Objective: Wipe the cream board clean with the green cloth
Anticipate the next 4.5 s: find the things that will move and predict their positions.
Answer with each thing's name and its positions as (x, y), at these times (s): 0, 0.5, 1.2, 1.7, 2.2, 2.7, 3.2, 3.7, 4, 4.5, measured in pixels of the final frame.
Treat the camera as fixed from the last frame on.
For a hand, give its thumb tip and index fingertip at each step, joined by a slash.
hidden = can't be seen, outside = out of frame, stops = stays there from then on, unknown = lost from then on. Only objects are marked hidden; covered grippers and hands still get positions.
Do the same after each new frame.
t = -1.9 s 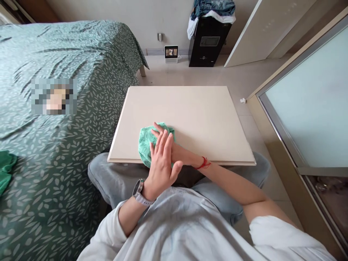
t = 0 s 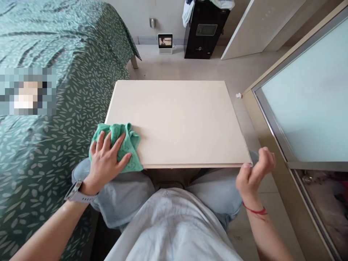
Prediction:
mint green cloth: (115, 146) (124, 99) (117, 131) (124, 129) (135, 91) (148, 147) (156, 113) (162, 94) (165, 123) (172, 137)
left hand: (128, 148)/(122, 133) (136, 96)/(126, 84) (131, 127)/(118, 114) (138, 122)/(128, 110) (147, 84)/(139, 79) (164, 147)/(157, 130) (170, 111)/(163, 97) (176, 91)/(167, 79) (179, 124)/(174, 107) (186, 136)/(182, 119)
right hand: (239, 165)/(252, 148) (254, 162)/(252, 144) (252, 159)/(250, 144) (251, 159)/(249, 144) (250, 161)/(241, 147) (250, 160)/(240, 145) (251, 162)/(242, 145) (251, 162)/(246, 145) (250, 162)/(246, 144) (249, 161)/(249, 145)

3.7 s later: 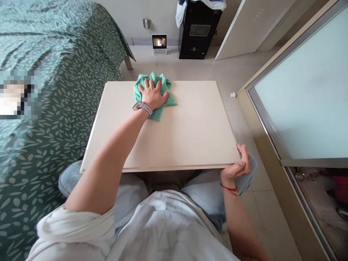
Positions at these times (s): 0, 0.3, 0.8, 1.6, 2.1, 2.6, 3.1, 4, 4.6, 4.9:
mint green cloth: (154, 95) (157, 125) (165, 139) (171, 104) (178, 147) (185, 97) (186, 111) (195, 99) (198, 116) (209, 150)
left hand: (167, 92)/(159, 80) (171, 125)/(166, 109) (178, 138)/(175, 120) (184, 102)/(175, 91) (187, 159)/(190, 138) (196, 98)/(192, 85) (197, 115)/(195, 98) (205, 102)/(205, 88) (208, 121)/(209, 104) (216, 172)/(226, 153)
right hand: (242, 162)/(238, 145) (242, 162)/(238, 144) (240, 162)/(240, 145) (240, 161)/(237, 146) (240, 161)/(236, 147) (240, 162)/(237, 148) (238, 161)/(235, 148) (238, 162)/(236, 149) (242, 164)/(240, 150) (247, 170)/(250, 151)

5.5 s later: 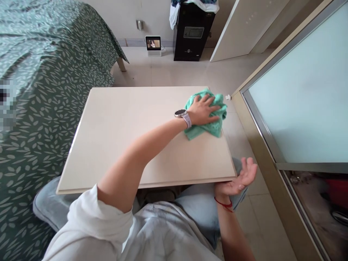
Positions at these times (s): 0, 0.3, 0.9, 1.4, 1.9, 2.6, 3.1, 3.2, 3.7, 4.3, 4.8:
mint green cloth: (206, 114) (193, 98) (103, 97) (152, 99) (196, 105) (96, 114) (187, 110) (204, 117) (186, 124) (92, 136) (187, 130)
left hand: (216, 119)/(219, 108) (202, 98)/(201, 88) (108, 90)/(100, 86) (164, 95)/(152, 86) (207, 106)/(201, 94) (110, 104)/(89, 102) (199, 111)/(188, 98) (216, 118)/(207, 104) (195, 126)/(192, 112) (100, 130)/(86, 121) (198, 130)/(189, 115)
right hand: (241, 186)/(253, 164) (240, 183)/(249, 162) (239, 180)/(242, 159) (239, 180)/(241, 158) (237, 178)/(240, 158) (237, 179)/(238, 158) stops

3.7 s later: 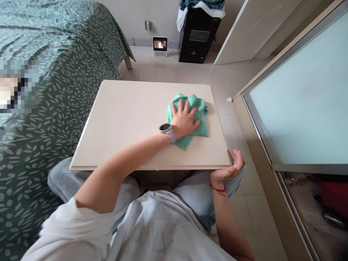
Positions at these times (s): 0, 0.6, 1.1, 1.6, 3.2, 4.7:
mint green cloth: (188, 118) (101, 124) (189, 124) (214, 135) (220, 141) (104, 115)
left hand: (196, 120)/(194, 108) (109, 118)/(96, 110) (199, 123)/(191, 110) (225, 140)/(224, 128) (235, 154)/(232, 143) (111, 110)/(101, 98)
right hand: (233, 169)/(234, 151) (233, 168)/(233, 152) (233, 168)/(233, 151) (233, 168)/(236, 150) (236, 170)/(243, 151) (236, 169)/(235, 154)

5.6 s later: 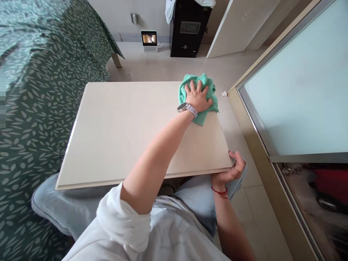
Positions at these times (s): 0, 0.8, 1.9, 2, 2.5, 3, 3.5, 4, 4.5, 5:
mint green cloth: (198, 97) (133, 94) (195, 113) (207, 118) (177, 121) (87, 123) (133, 122) (214, 130) (168, 128) (87, 145)
left hand: (208, 100)/(205, 87) (143, 94)/(137, 82) (206, 115)/(199, 100) (219, 124)/(215, 109) (185, 126)/(184, 110) (94, 118)/(76, 107) (147, 120)/(132, 106) (233, 140)/(228, 122) (180, 136)/(177, 116) (105, 140)/(90, 125)

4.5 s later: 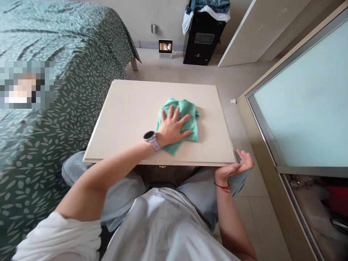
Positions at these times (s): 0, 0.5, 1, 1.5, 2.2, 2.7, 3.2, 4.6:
mint green cloth: (178, 124) (108, 130) (190, 136) (224, 144) (119, 143) (108, 121) (125, 89) (124, 95)
left hand: (188, 132)/(187, 114) (124, 127)/(111, 114) (204, 145)/(198, 124) (238, 162)/(237, 143) (136, 151)/(125, 135) (117, 116)/(99, 105) (140, 85)/(129, 76) (136, 90)/(125, 83)
right hand: (237, 165)/(243, 154) (239, 166)/(240, 153) (239, 167)/(242, 153) (248, 170)/(256, 154) (242, 165)/(244, 149) (243, 166)/(243, 151) (242, 165)/(240, 153) (243, 165)/(236, 153)

